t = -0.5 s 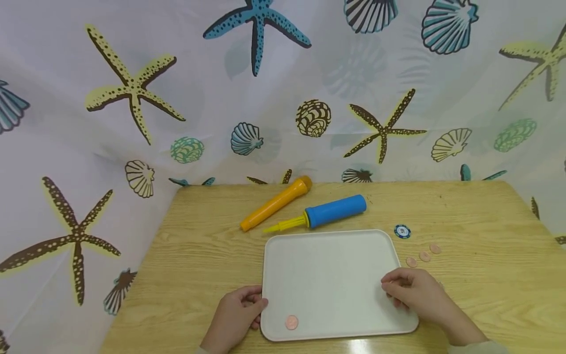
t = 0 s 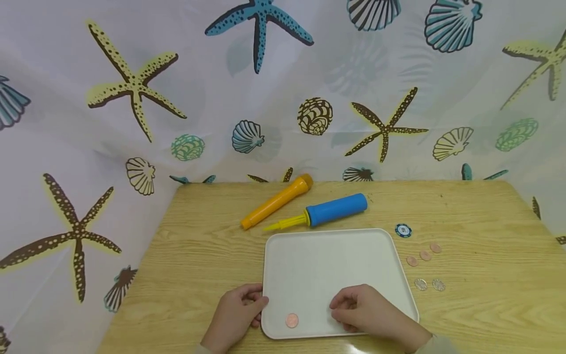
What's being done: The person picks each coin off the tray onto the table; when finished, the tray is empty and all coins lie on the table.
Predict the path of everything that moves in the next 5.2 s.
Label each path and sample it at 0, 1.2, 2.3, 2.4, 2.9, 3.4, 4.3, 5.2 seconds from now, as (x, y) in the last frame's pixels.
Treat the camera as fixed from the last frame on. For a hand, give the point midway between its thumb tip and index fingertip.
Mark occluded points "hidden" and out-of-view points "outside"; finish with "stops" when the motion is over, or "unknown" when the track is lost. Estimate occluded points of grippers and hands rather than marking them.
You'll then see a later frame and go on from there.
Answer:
copper coin: (292, 321) (292, 319) (301, 319) (304, 314) (312, 304) (322, 295) (340, 287) (382, 278)
right hand: (311, 298) (274, 306) (287, 301) (289, 298) (297, 289) (305, 281) (322, 274) (359, 265)

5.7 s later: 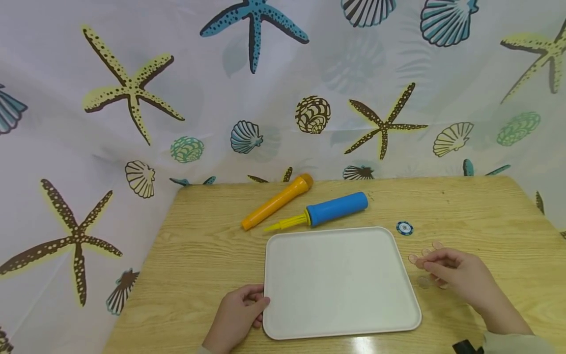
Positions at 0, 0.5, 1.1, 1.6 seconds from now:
copper coin: (420, 264) (436, 264) (452, 268) (452, 271)
right hand: (392, 253) (405, 253) (421, 257) (421, 259)

